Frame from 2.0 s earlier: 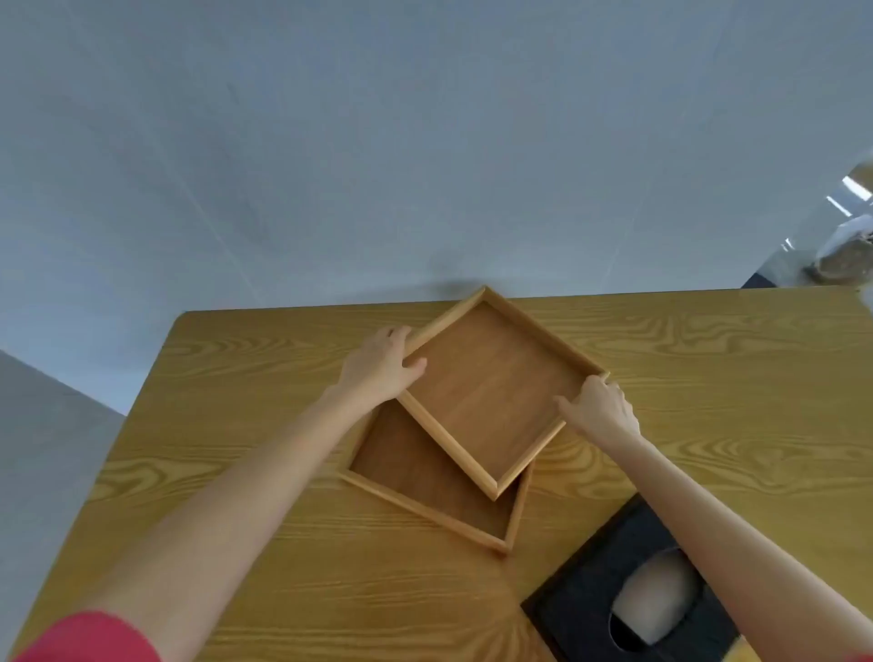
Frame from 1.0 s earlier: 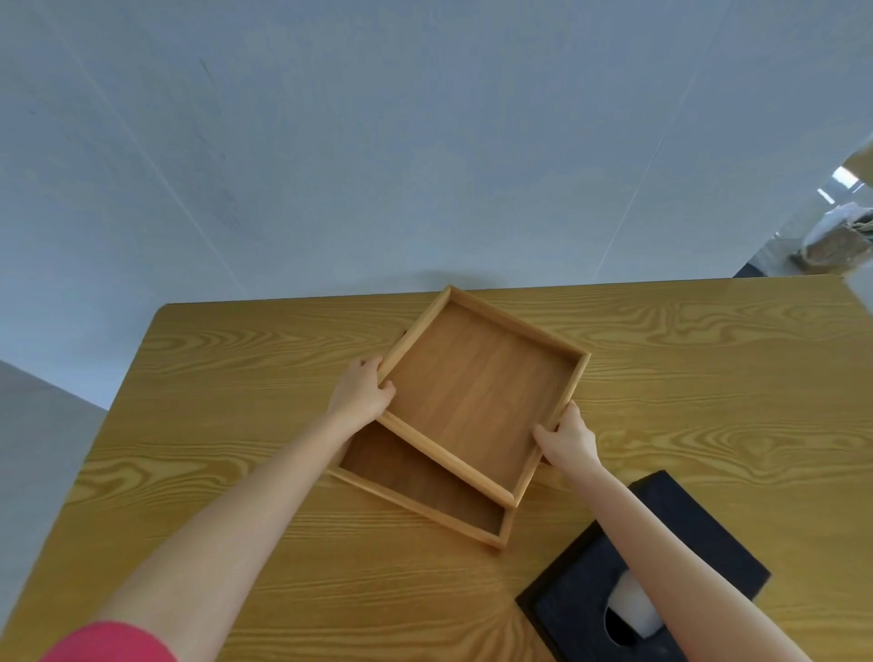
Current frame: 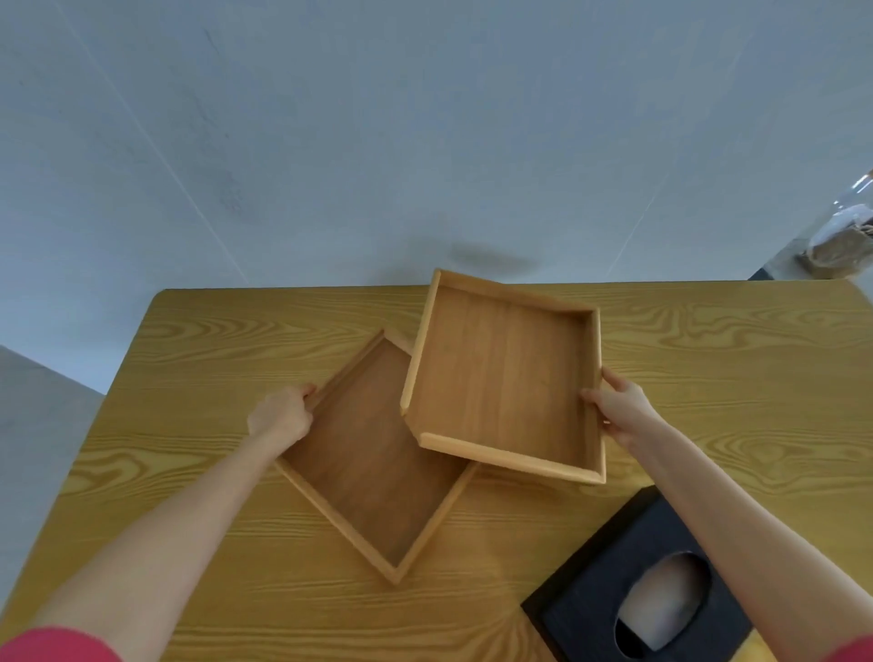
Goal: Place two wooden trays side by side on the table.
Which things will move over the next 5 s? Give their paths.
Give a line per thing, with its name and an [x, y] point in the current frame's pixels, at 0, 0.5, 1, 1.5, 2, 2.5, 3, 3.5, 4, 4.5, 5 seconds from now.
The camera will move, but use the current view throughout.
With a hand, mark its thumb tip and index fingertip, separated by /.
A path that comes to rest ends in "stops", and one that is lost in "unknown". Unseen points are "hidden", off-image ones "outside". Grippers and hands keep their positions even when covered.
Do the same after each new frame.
square wooden tray: [505, 378] [525, 369] [507, 373] [502, 374] [498, 367] [507, 340] stops
square wooden tray: [382, 450] [337, 440] [327, 412] [324, 407] [324, 407] [324, 407] [324, 407] [323, 407] [337, 369] [346, 342] [348, 346]
left hand: [294, 406]/[310, 379] [271, 363]/[289, 345] [285, 331]/[305, 319] [369, 339]/[371, 317] [475, 440]/[490, 418] [478, 396]/[500, 385] [470, 409]/[475, 372] [369, 485]/[361, 429] [365, 441]/[372, 402] [369, 412]/[378, 376] [385, 407]/[380, 348]
right hand: [581, 394]/[600, 368] [592, 364]/[603, 339] [570, 361]/[582, 337] [565, 365]/[568, 332] [522, 444]/[510, 409] [536, 402]/[517, 385] [526, 408]/[507, 377] [515, 415]/[496, 377] [520, 406]/[493, 377] [518, 405]/[492, 377] [503, 413]/[497, 362]

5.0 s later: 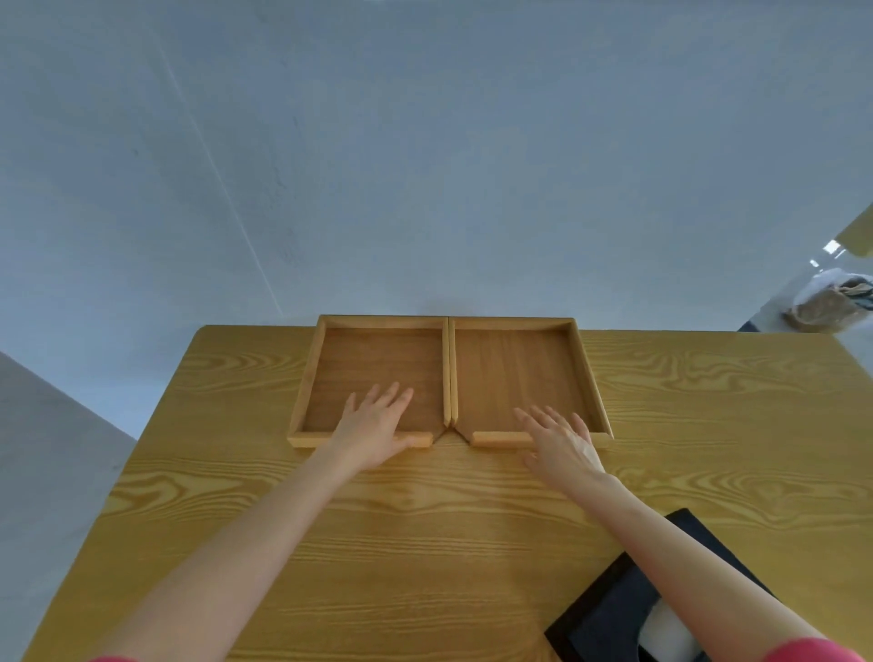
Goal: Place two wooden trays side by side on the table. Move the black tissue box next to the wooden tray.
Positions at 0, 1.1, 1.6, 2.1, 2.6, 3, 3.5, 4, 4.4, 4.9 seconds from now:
black tissue box: [666, 614] [666, 614] [666, 614] [660, 626] [601, 600] [505, 562] [465, 555] [463, 553] [401, 526] [270, 434]
left hand: [416, 434]/[411, 380] [546, 486]/[528, 401] [636, 575]/[595, 487] [645, 619]/[598, 545] [573, 578]/[560, 517] [477, 529]/[481, 478] [426, 528]/[413, 469] [409, 554]/[371, 515] [333, 511]/[308, 486] [195, 412]/[182, 395]
right hand: [524, 443]/[517, 395] [628, 498]/[636, 427] [694, 557]/[693, 482] [705, 576]/[696, 500] [649, 566]/[653, 497] [549, 541]/[577, 474] [505, 526]/[543, 470] [520, 530]/[531, 513] [460, 497]/[467, 490] [332, 408]/[342, 402]

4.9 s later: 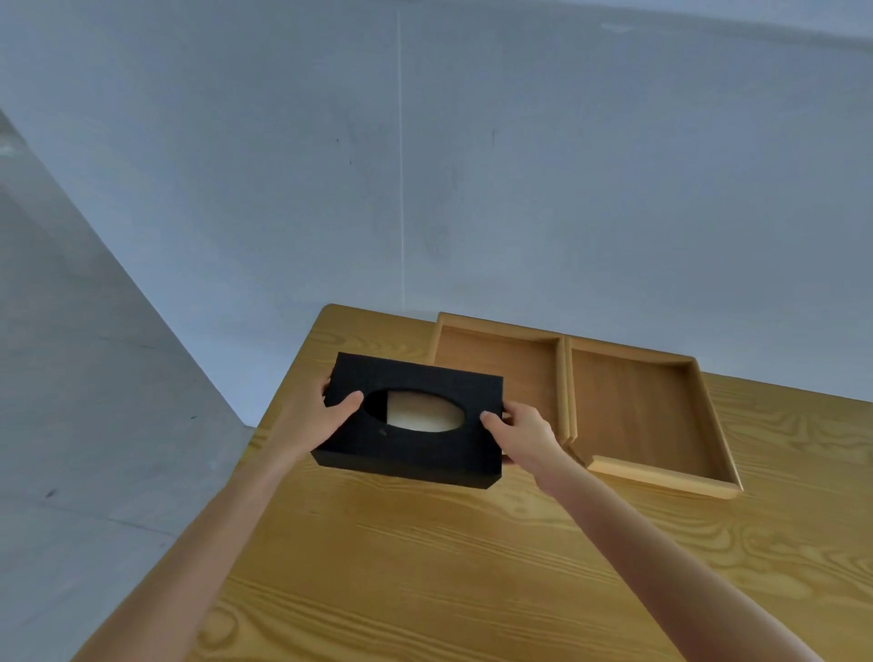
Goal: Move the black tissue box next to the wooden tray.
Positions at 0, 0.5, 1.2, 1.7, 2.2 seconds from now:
black tissue box: [413, 418] [341, 347] [354, 351] [358, 347] [368, 318]
left hand: [360, 385]/[340, 366] [296, 320]/[280, 306] [322, 336]/[302, 307] [347, 375]/[333, 332] [356, 342]/[346, 303]
right hand: [479, 405]/[480, 401] [395, 337]/[403, 338] [390, 349]/[409, 323] [395, 396]/[394, 356] [399, 346]/[395, 311]

